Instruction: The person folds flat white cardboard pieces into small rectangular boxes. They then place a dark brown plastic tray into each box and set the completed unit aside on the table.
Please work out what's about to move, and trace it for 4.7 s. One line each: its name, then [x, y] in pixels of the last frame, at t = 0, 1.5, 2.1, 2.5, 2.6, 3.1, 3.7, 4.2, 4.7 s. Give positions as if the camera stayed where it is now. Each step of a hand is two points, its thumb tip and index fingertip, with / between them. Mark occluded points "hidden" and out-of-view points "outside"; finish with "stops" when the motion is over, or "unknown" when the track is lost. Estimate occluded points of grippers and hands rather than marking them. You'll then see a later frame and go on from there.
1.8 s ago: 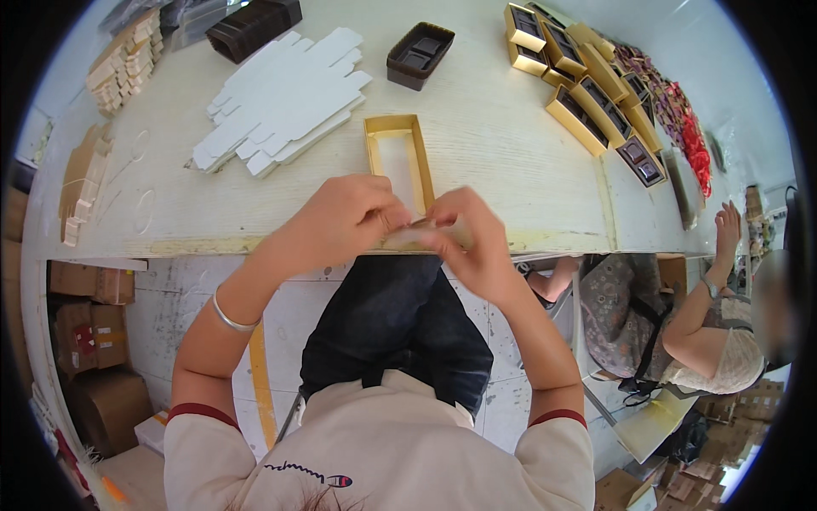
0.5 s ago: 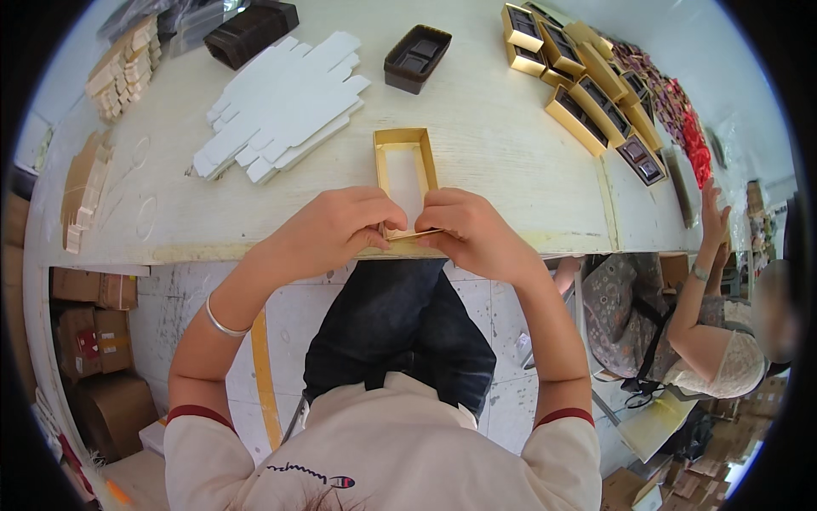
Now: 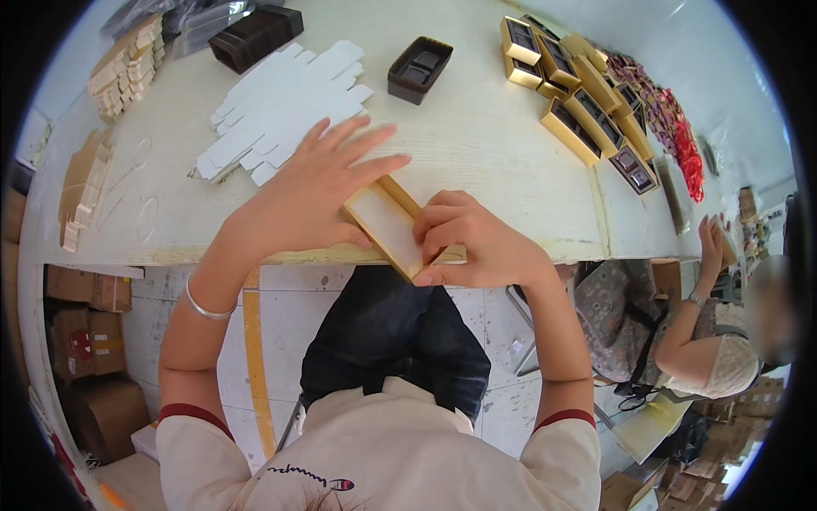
gold and white cardboard box: [393, 227] [411, 226] [405, 217] [402, 218] [401, 217] [406, 221] hidden hidden hidden
dark brown plastic tray: [420, 66] [417, 213] [411, 208] [408, 209] [406, 210] [411, 212] hidden hidden hidden
gold and white cardboard box: [286, 111] [286, 111] [286, 111] [286, 111] [286, 111] [286, 111] [290, 108] [312, 120] [404, 211]
left hand: [371, 230]/[401, 168] [389, 250]/[406, 172] [411, 256]/[438, 191] [395, 264]/[427, 199] [402, 267]/[423, 198] [390, 267]/[382, 179] [313, 150]/[291, 138] [301, 182]/[305, 165] [384, 262]/[391, 247]
right hand: [424, 269]/[424, 247] [473, 221]/[474, 205] [474, 248]/[440, 214] [450, 253]/[422, 223] [444, 257]/[419, 223] [422, 269]/[434, 211] [522, 134]/[530, 97] [496, 206]/[503, 165] [442, 275]/[434, 254]

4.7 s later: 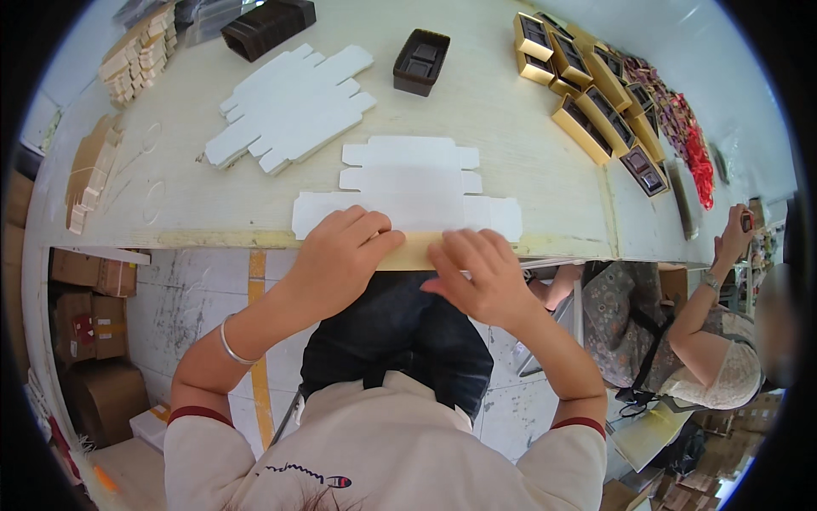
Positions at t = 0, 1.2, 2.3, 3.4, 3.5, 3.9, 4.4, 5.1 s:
gold and white cardboard box: [408, 202] [420, 216] [414, 200] [425, 205] [425, 201] [435, 189] [439, 180] [438, 182]
left hand: [387, 252]/[394, 237] [401, 188]/[408, 189] [402, 230]/[391, 223] [420, 245]/[417, 234] [419, 244]/[415, 236] [422, 235]/[424, 207] [421, 220]/[434, 186] [412, 231]/[402, 224]
right hand: [445, 268]/[438, 246] [454, 262]/[456, 244] [475, 197]/[467, 181] [437, 273]/[428, 241] [451, 282]/[434, 248] [444, 235]/[454, 205] [449, 245]/[454, 207] [429, 245]/[440, 237]

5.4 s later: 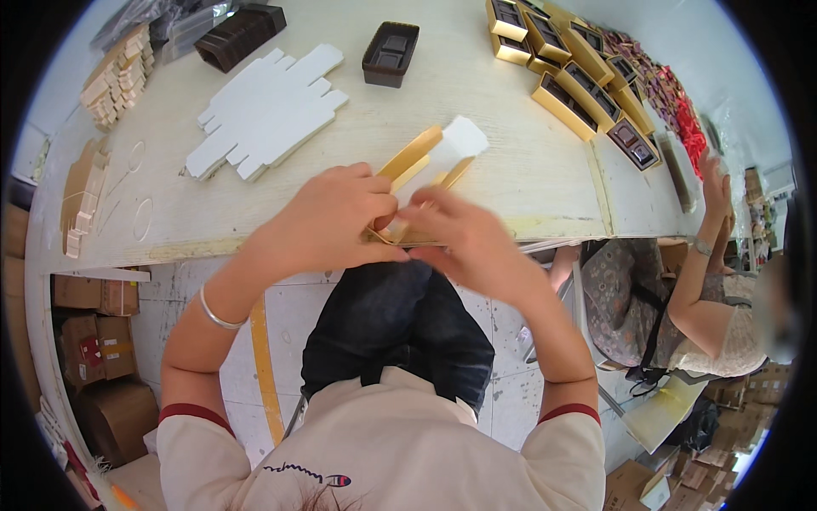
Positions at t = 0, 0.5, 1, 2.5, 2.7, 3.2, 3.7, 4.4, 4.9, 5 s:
gold and white cardboard box: [419, 183] [397, 199] [397, 192] [402, 189] [403, 190] [408, 191] [403, 198] [412, 185] [408, 193] [410, 193]
left hand: [385, 246]/[375, 230] [365, 254]/[379, 229] [398, 249]/[390, 239] [406, 244]/[404, 231] [408, 251]/[398, 245] [398, 255]/[378, 234] [382, 233]/[381, 176] [382, 218]/[379, 192] [377, 220]/[367, 162] [382, 225]/[372, 165]
right hand: [414, 247]/[414, 232] [474, 231]/[448, 195] [419, 239]/[422, 224] [414, 253]/[408, 220] [415, 251]/[411, 235] [433, 237]/[422, 198] [448, 176]/[434, 156] [460, 217]/[456, 201] [459, 224]/[457, 194] [469, 221]/[476, 168]

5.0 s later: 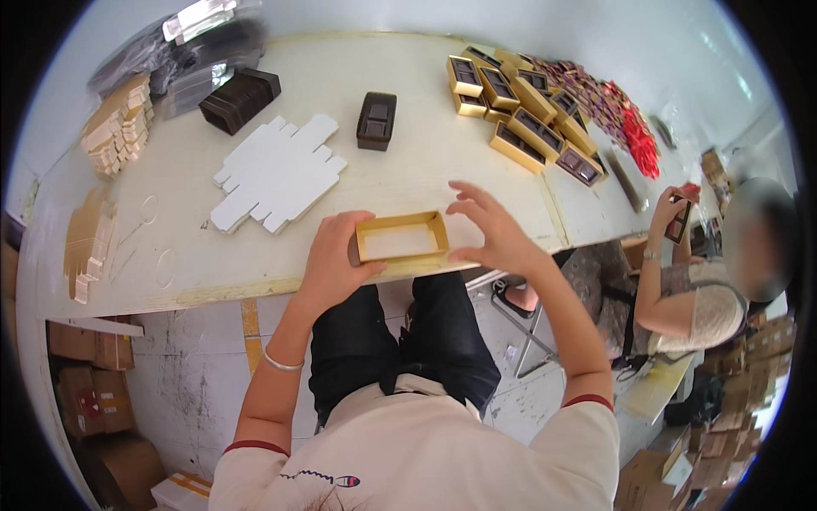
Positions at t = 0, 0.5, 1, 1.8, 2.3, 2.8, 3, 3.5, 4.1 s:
gold and white cardboard box: [401, 238] [398, 250] [402, 234] [411, 239] [406, 235] [399, 233] [393, 227] [402, 229] [511, 72]
dark brown plastic tray: [377, 118] [377, 118] [372, 124] [442, 231] [409, 224] [402, 225] [395, 221] [403, 226] [510, 69]
left hand: [381, 265]/[370, 218] [385, 277]/[376, 230] [390, 272]/[371, 225] [397, 268]/[387, 203] [392, 257]/[393, 196] [402, 255]/[396, 192] [398, 254]/[391, 197] [389, 259]/[397, 205] [306, 226]/[291, 208]
right hand: [449, 254]/[449, 213] [427, 272]/[425, 214] [374, 160]/[372, 145] [485, 210]/[488, 224] [449, 249]/[438, 219] [431, 247]/[428, 230] [423, 259]/[417, 232] [426, 255]/[414, 230] [486, 158]/[485, 126]

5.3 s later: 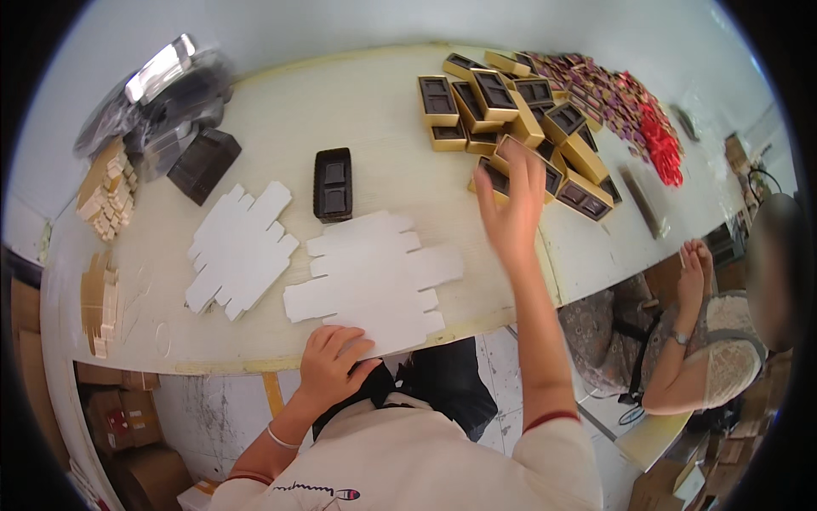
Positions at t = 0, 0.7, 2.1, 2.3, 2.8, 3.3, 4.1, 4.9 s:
gold and white cardboard box: [493, 95] [516, 100] [352, 298] [362, 292] [376, 282] [358, 304] [501, 92] hidden
dark brown plastic tray: [493, 89] [515, 95] [353, 299] [363, 293] [379, 284] [358, 299] [499, 88] hidden
left hand: [371, 359]/[367, 346] [368, 351]/[364, 341] [366, 350]/[381, 252] [364, 344]/[390, 246] [353, 298]/[417, 252] [350, 334]/[287, 239] [380, 346]/[362, 298] [365, 345]/[370, 328]
right hand: [478, 173]/[501, 144] [485, 112]/[500, 94] [386, 390]/[393, 343] [380, 368]/[403, 326] [379, 365]/[405, 297] [382, 376]/[397, 299] [497, 118]/[531, 82] [409, 340]/[404, 321]

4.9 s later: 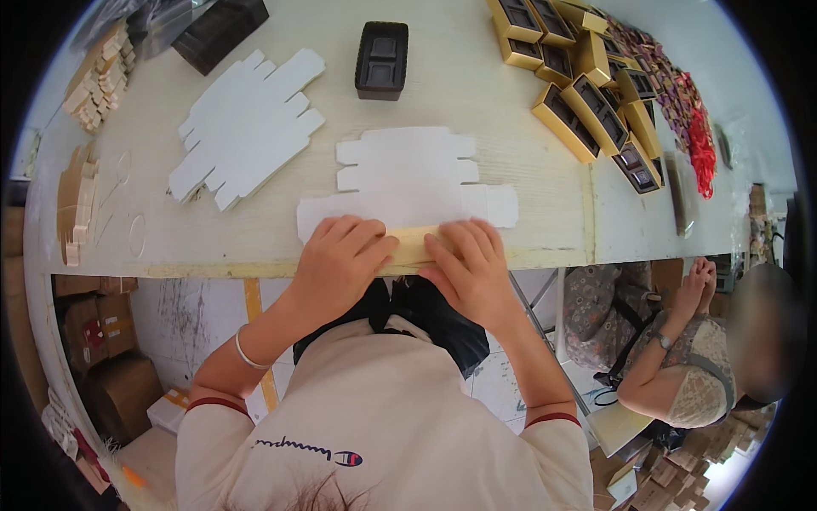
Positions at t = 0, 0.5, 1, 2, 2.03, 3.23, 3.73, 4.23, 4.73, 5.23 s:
gold and white cardboard box: [408, 202] [412, 201] [406, 240] [405, 227] [404, 225] [405, 195] [402, 192] [397, 185] [395, 181] [400, 177]
stack of dark brown plastic trays: [382, 60] [382, 60] [382, 60] [382, 60] [382, 60] [371, 55] [364, 53] stops
left hand: [380, 258]/[392, 238] [388, 224]/[394, 211] [381, 209]/[385, 208] [389, 265]/[388, 237] [388, 262]/[387, 233] [409, 259]/[404, 242] [408, 251]/[409, 229] [397, 240]/[392, 235] [402, 246]/[407, 215] [397, 243]/[398, 221]
right hand: [431, 260]/[433, 237] [426, 228]/[438, 231] [450, 306]/[446, 272] [430, 255]/[420, 245] [432, 249]/[421, 238] [421, 244]/[422, 234] [432, 252]/[421, 240] [424, 291]/[414, 257] [417, 230]/[426, 214] [423, 244]/[415, 225]

